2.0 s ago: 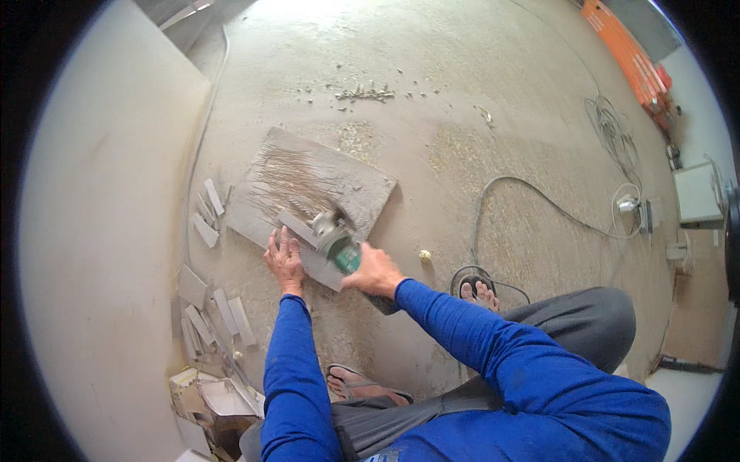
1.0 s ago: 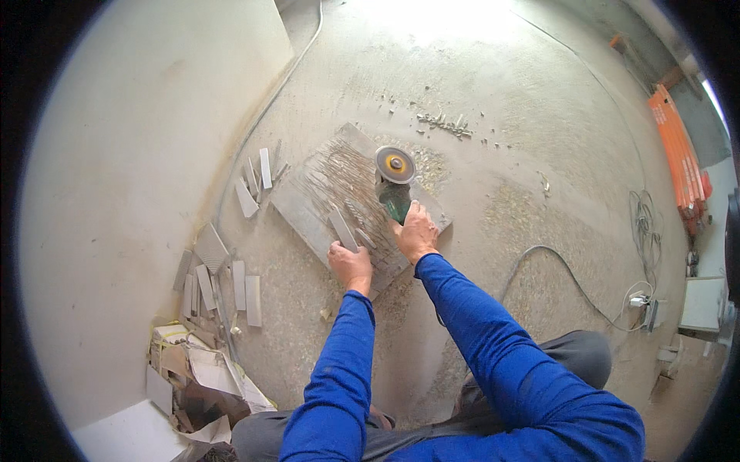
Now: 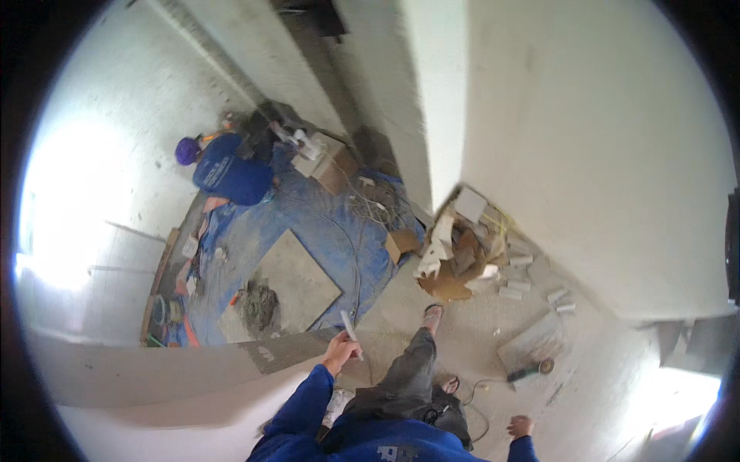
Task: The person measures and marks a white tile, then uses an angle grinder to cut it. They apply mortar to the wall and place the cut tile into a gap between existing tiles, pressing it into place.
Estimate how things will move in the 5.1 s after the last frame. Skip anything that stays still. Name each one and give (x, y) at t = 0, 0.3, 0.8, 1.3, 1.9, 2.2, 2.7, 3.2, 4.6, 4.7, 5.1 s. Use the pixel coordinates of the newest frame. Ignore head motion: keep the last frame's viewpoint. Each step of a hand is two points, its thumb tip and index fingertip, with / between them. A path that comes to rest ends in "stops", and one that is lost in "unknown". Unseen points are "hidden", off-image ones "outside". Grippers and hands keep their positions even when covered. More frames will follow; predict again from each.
narrow white tile strip: (350, 331) (282, 308) (253, 300) (263, 335) (226, 323) (194, 332) (159, 334) (160, 363) (133, 359) stops
left hand: (358, 345)/(359, 341) (301, 316)/(302, 316) (269, 299)/(274, 302) (281, 335)/(287, 342) (241, 321)/(244, 325) (208, 329)/(211, 332) (169, 330)/(170, 333) (167, 361)/(167, 363) (138, 364)/(141, 367) (138, 363)/(140, 366) (138, 346)/(139, 347)
right hand: (511, 419)/(512, 419) (524, 333)/(529, 325) (437, 258)/(442, 256) (327, 167)/(329, 166) (221, 201)/(225, 200) (219, 213)/(222, 210) (203, 234)/(207, 231) (147, 306)/(150, 306) (138, 337)/(142, 335) (139, 340)/(143, 338) (140, 346)/(143, 346)

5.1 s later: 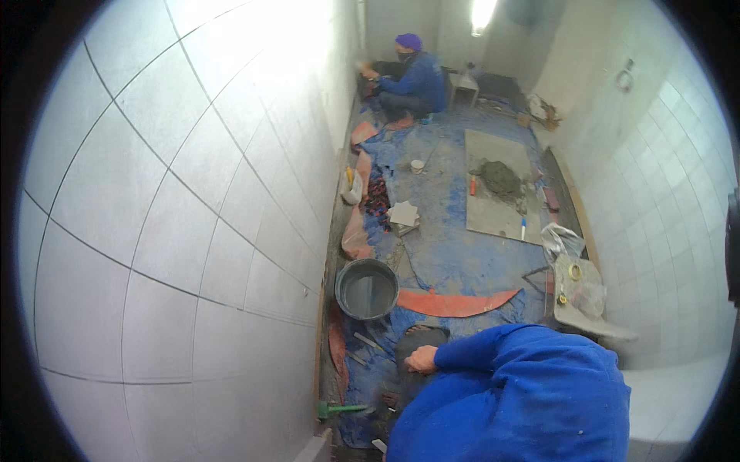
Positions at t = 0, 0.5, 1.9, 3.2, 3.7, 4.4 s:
narrow white tile strip: (379, 446) hidden hidden hidden (306, 338) (338, 416)
left hand: (373, 408)/(369, 415) (364, 405)/(356, 408) (360, 354)/(351, 357) (304, 387)/(292, 381) (314, 337)/(310, 341) (340, 418)/(335, 417)
right hand: (411, 371)/(413, 367) (412, 376)/(411, 373) (385, 363)/(384, 362) (381, 345)/(379, 340) (389, 350)/(388, 345) (370, 366)/(366, 363)

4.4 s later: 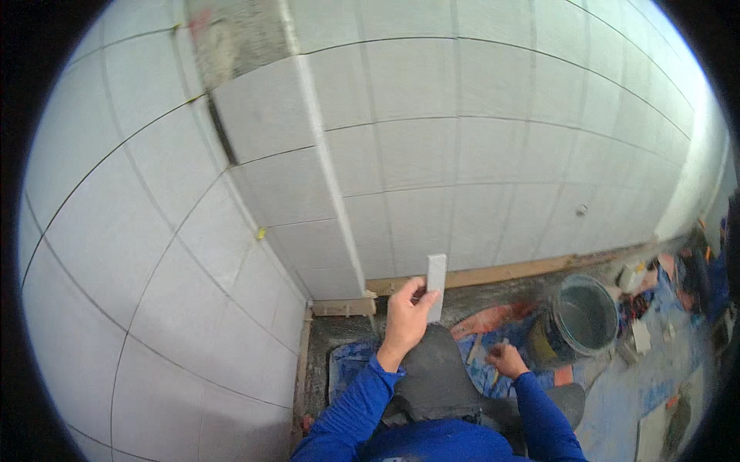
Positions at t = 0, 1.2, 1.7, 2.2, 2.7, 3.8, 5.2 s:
narrow white tile strip: (436, 286) (334, 211) (326, 198) (288, 159) (268, 163) (225, 117) (237, 122)
left hand: (435, 289)/(431, 283) (297, 211)/(260, 202) (300, 208)/(263, 199) (279, 206)/(263, 198) (261, 209)/(265, 201) (275, 210)/(267, 198) (283, 221)/(285, 215)
right hand: (488, 359)/(489, 354) (333, 177)/(330, 164) (325, 157)/(322, 148) (291, 129)/(284, 120) (278, 126)/(266, 115) (224, 106)/(214, 79) (231, 94)/(232, 80)

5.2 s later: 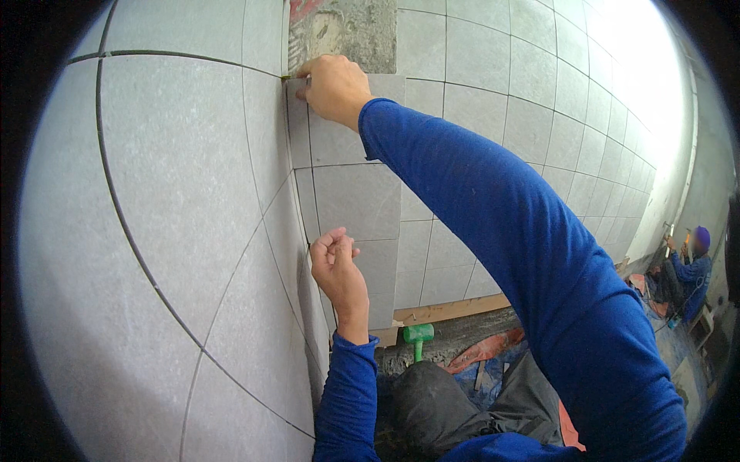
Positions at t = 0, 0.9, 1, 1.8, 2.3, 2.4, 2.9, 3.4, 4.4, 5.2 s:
narrow white tile strip: (298, 124) (296, 122) (296, 122) (483, 337) (533, 347) (538, 343) (599, 338) (608, 385) (600, 401) (599, 400)
orange-handled trowel: hidden hidden hidden (670, 387) (670, 387) (670, 387) (670, 387) (670, 387) (670, 390) (668, 420)
left hand: (342, 237)/(343, 231) (337, 238)/(336, 232) (337, 238)/(336, 233) (478, 348)/(472, 329) (522, 364)/(519, 354) (526, 356)/(522, 350) (602, 343)/(596, 338) (606, 389)/(604, 381) (594, 411)/(599, 400) (592, 409)/(597, 398)
right hand: (302, 92)/(304, 79) (302, 92)/(305, 90) (299, 92)/(303, 90) (505, 315)/(504, 306) (550, 347)/(548, 342) (556, 346)/(554, 342) (629, 367)/(626, 366) (625, 430)/(625, 432) (660, 398)/(657, 404) (666, 417)/(664, 419)

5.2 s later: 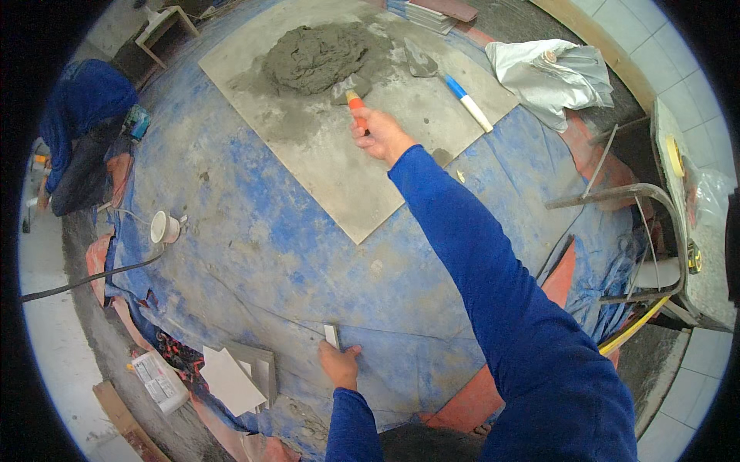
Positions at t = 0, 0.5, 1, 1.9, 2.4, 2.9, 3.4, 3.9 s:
narrow white tile strip: (332, 337) (333, 335) (336, 336) (336, 334) (335, 328) (384, 407) outside hidden
orange-handled trowel: (353, 98) (349, 92) (375, 127) (363, 97) (382, 115) (485, 284) outside outside
blue-and-white-handled trowel: (452, 84) (452, 84) (453, 85) (386, 87) (409, 119) (526, 354) hidden hidden
left hand: (357, 350)/(333, 348) (359, 349)/(335, 347) (361, 348)/(336, 346) (361, 347)/(336, 344) (361, 341)/(337, 341) (403, 417)/(384, 410) outside outside
right hand: (351, 115)/(353, 118) (357, 110)/(356, 114) (444, 116)/(464, 100) (360, 112)/(366, 111) (398, 159)/(393, 143) (526, 388)/(511, 340) outside unknown

